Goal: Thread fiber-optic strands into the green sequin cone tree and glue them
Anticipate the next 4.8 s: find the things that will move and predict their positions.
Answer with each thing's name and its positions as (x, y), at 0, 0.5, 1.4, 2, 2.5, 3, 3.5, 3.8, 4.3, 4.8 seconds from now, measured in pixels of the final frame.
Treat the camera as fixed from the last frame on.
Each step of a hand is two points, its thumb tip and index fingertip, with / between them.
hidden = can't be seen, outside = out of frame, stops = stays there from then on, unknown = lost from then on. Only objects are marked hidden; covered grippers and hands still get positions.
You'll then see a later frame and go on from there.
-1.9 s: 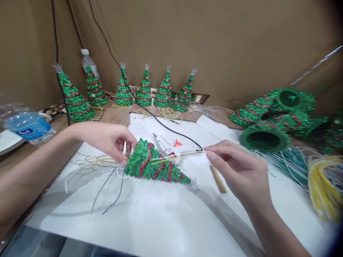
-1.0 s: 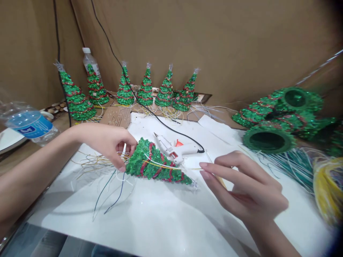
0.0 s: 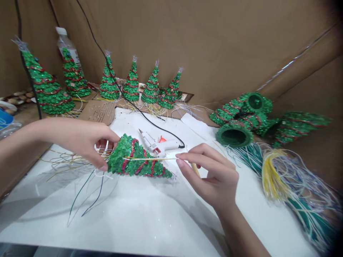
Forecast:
green sequin cone tree: (134, 160) (134, 160) (132, 161) (126, 158) (128, 161) (126, 159) (131, 162) stops
yellow and white fiber strand pair: (152, 158) (153, 159) (146, 159) (130, 157) (140, 162) (131, 158) (149, 166) (149, 174) (151, 163) (150, 165)
left hand: (106, 164)/(113, 160) (107, 165)/(111, 159) (104, 163)/(113, 157) (104, 154)/(110, 160) (111, 155)/(101, 158) (105, 158)/(108, 156) (107, 147)/(107, 149) (106, 149)/(108, 150) (104, 146)/(106, 147) (108, 149)/(101, 150)
right hand: (182, 160)/(175, 158) (182, 160)/(177, 159) (153, 160)/(149, 162) (132, 158)/(135, 163) (141, 163)/(138, 160) (140, 159)/(138, 164) (155, 168)/(155, 159) (163, 181)/(159, 184) (158, 164)/(153, 169) (161, 164)/(153, 171)

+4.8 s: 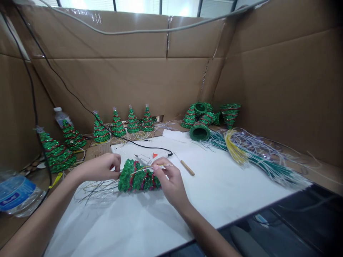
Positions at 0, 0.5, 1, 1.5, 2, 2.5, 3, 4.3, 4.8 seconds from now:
yellow and white fiber strand pair: (150, 168) (149, 172) (149, 171) (149, 171) (145, 171) (147, 169) (145, 172) (145, 170) (144, 173)
left hand: (120, 175)/(115, 178) (116, 174)/(113, 177) (118, 172)/(114, 177) (117, 175)/(112, 180) (118, 178)/(113, 181) (119, 176)/(113, 181) (118, 178)/(113, 182) (116, 180)/(115, 184) (116, 180)/(114, 183)
right hand: (155, 165)/(153, 172) (154, 170)/(152, 177) (154, 170)/(153, 178) (154, 170)/(152, 177) (148, 173)/(145, 177) (154, 169)/(152, 169) (150, 172)/(147, 173) (147, 168)/(145, 167) (148, 172)/(145, 175)

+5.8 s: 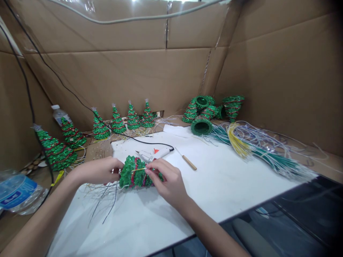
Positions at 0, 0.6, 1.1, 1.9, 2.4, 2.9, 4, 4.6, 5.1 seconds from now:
yellow and white fiber strand pair: (145, 168) (144, 170) (134, 172) hidden hidden hidden hidden hidden hidden
left hand: (117, 178)/(115, 180) (117, 177)/(116, 180) (118, 177)/(118, 181) (118, 179)/(117, 183) (118, 179)/(118, 184) (120, 178)/(118, 182) (126, 176)/(124, 183) stops
right hand: (149, 170)/(146, 170) (149, 171)/(145, 175) (136, 173)/(135, 170) (123, 199)/(112, 191) unknown

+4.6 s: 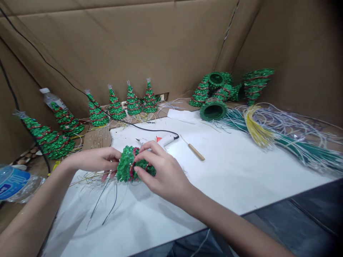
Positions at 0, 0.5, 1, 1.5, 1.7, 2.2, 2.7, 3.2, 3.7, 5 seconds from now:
green sequin cone tree: (137, 165) (130, 167) (131, 167) (134, 168) (130, 168) (127, 170) (133, 169) (135, 169) (135, 169) (134, 167)
right hand: (138, 167)/(134, 164) (134, 161)/(131, 164) (134, 166)/(130, 167) (132, 162)/(137, 160) (131, 163)/(133, 167) (130, 169)/(125, 167) (131, 164)/(124, 160) (127, 163)/(118, 155) (126, 165)/(120, 154) (128, 165)/(120, 149)

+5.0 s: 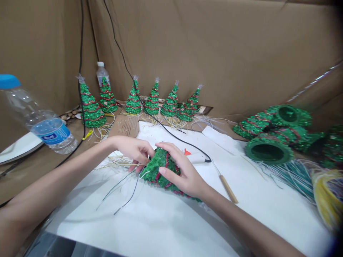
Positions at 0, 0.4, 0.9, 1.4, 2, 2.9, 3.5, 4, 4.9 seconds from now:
left hand: (147, 168)/(147, 172) (146, 172)/(145, 174) (147, 173)/(147, 179) (146, 174)/(147, 176) (145, 172)/(146, 176) (140, 167)/(140, 175) (141, 168)/(140, 179) (145, 172)/(144, 179) (139, 165)/(135, 167)
right hand: (159, 169)/(155, 148) (155, 180)/(150, 152) (157, 177)/(161, 163) (164, 171)/(161, 172) (163, 174)/(158, 175) (155, 172)/(153, 152) (155, 170)/(153, 152) stops

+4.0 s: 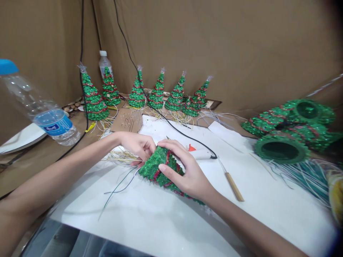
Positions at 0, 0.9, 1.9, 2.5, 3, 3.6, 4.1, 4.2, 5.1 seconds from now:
white hot glue gun: (191, 152) (191, 152) (184, 153) (229, 158) (212, 183) (207, 186) (206, 187) (206, 187) (215, 188)
left hand: (148, 167)/(147, 174) (142, 159)/(138, 161) (145, 163)/(144, 170) (145, 164)/(142, 168) (142, 161)/(143, 169) (142, 162)/(143, 171) stops
right hand: (160, 165)/(157, 147) (159, 163)/(158, 147) (206, 159)/(189, 148) (224, 157)/(223, 157) (204, 164)/(213, 168) (220, 163)/(212, 166) (216, 165)/(210, 169) (216, 165)/(210, 168) (214, 161)/(211, 163)

